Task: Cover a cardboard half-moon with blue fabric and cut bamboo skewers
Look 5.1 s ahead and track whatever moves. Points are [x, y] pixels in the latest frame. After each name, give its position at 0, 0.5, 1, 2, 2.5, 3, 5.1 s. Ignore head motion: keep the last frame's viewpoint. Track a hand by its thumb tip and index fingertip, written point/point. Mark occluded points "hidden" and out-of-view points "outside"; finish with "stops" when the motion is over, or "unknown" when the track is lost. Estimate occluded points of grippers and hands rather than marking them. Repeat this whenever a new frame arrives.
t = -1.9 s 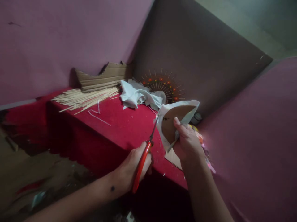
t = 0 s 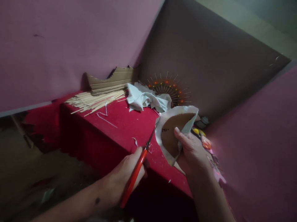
red and yellow scissors: [145, 152] hidden hidden hidden [132, 164] hidden [187, 119]
cardboard half-moon with blue fabric: [174, 131] [176, 133] [173, 136] [170, 137] [169, 139] [168, 141] [191, 145]
right hand: [175, 127]/[171, 124] [176, 130]/[172, 127] [173, 133]/[169, 129] [171, 136]/[166, 131] [170, 136]/[166, 133] [170, 139]/[164, 135] [193, 145]/[189, 139]

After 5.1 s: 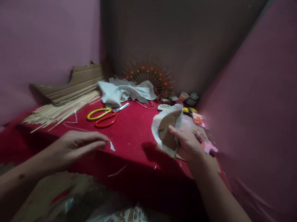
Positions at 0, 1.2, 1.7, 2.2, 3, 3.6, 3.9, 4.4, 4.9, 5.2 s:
cardboard half-moon with blue fabric: [168, 128] [158, 133] [158, 134] [166, 122] hidden [205, 105] [190, 103] [171, 110] [174, 127] [177, 131]
left hand: [110, 150]/[118, 137] [167, 128]/[160, 129] [156, 128]/[149, 130] [161, 118]/[148, 119] unknown
right hand: [169, 128]/[166, 123] [152, 133]/[147, 134] unknown

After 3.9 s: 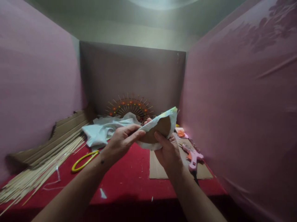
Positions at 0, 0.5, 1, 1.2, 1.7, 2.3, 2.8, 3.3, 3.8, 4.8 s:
cardboard half-moon with blue fabric: [157, 130] [150, 137] [159, 150] [161, 152] [193, 186] [225, 216] [182, 141] [160, 136] [160, 138] [163, 136]
pink hot glue gun: [194, 156] [194, 156] [194, 156] [194, 156] [194, 156] [191, 142] [149, 128] [148, 132] [149, 133] [150, 134]
left hand: [144, 132]/[145, 130] [146, 125]/[148, 126] [156, 134]/[158, 132] [163, 139]/[164, 140] [157, 142]/[160, 135] [190, 150]/[188, 139] [160, 140]/[160, 138] [152, 137]/[154, 133] [152, 139]/[152, 141] [154, 140]/[156, 133]
right hand: [155, 132]/[153, 122] [149, 138]/[152, 130] [161, 147]/[163, 140] [164, 151]/[165, 143] [199, 182]/[193, 172] [234, 210]/[221, 193] [185, 140]/[188, 133] [162, 135]/[163, 127] [161, 138]/[162, 131] [164, 136]/[164, 128]

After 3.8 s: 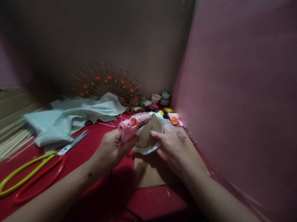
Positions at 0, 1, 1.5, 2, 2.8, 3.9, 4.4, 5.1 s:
cardboard half-moon with blue fabric: [149, 133] [154, 130] [152, 132] [158, 127] [180, 110] [173, 113] [173, 113] [177, 112]
pink hot glue gun: [132, 126] [133, 130] [137, 131] [135, 134] [158, 149] stops
left hand: [138, 137]/[138, 139] [140, 141]/[144, 128] [138, 141]/[132, 147] [138, 143]/[140, 136] [141, 124]/[142, 127] [138, 106]/[138, 107] [140, 110]/[140, 107] [144, 96]/[142, 97]
right hand: [151, 133]/[153, 123] [155, 130]/[156, 118] [152, 133]/[154, 122] [160, 125]/[163, 115] [181, 110]/[188, 103] [174, 112]/[180, 106] [174, 112]/[180, 107] [178, 112]/[182, 107]

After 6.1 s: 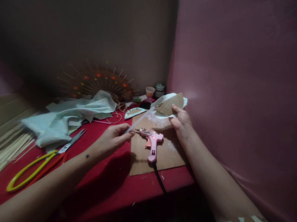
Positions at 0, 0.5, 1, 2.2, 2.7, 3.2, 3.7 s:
cardboard half-moon with blue fabric: [170, 105] [191, 113] [202, 122] [169, 169] [175, 159] [175, 161] [173, 179]
pink hot glue gun: [153, 139] [153, 139] [152, 137] [145, 151] [152, 148] [153, 147] [151, 150]
translucent glue stick: [140, 120] [165, 131] [163, 143] [121, 142] [135, 138] [132, 137] [123, 137]
left hand: [136, 133]/[134, 138] [154, 142]/[153, 138] [150, 148]/[150, 136] [145, 168]/[141, 154] [152, 165]/[144, 153] [157, 160]/[147, 152] [150, 161]/[143, 150]
right hand: [171, 104]/[173, 100] [191, 115]/[196, 107] [204, 123]/[210, 114] [172, 175]/[167, 155] [179, 161]/[177, 149] [179, 162]/[178, 148] [179, 179]/[175, 175]

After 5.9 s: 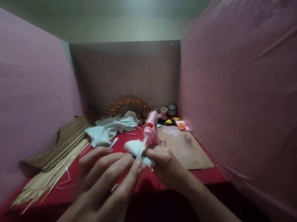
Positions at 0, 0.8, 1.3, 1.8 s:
cardboard half-moon with blue fabric: [138, 152] [125, 161] [129, 161] [130, 160]
pink hot glue gun: [151, 127] [150, 133] [150, 133] [147, 132]
translucent glue stick: [139, 155] [129, 171] [128, 164] [139, 185]
left hand: [132, 180]/[136, 165] [121, 183]/[127, 182] [120, 171]/[129, 171] [101, 146]/[104, 130]
right hand: [147, 159]/[132, 162] [133, 175]/[122, 171] [135, 174]/[118, 173] [142, 169]/[121, 165]

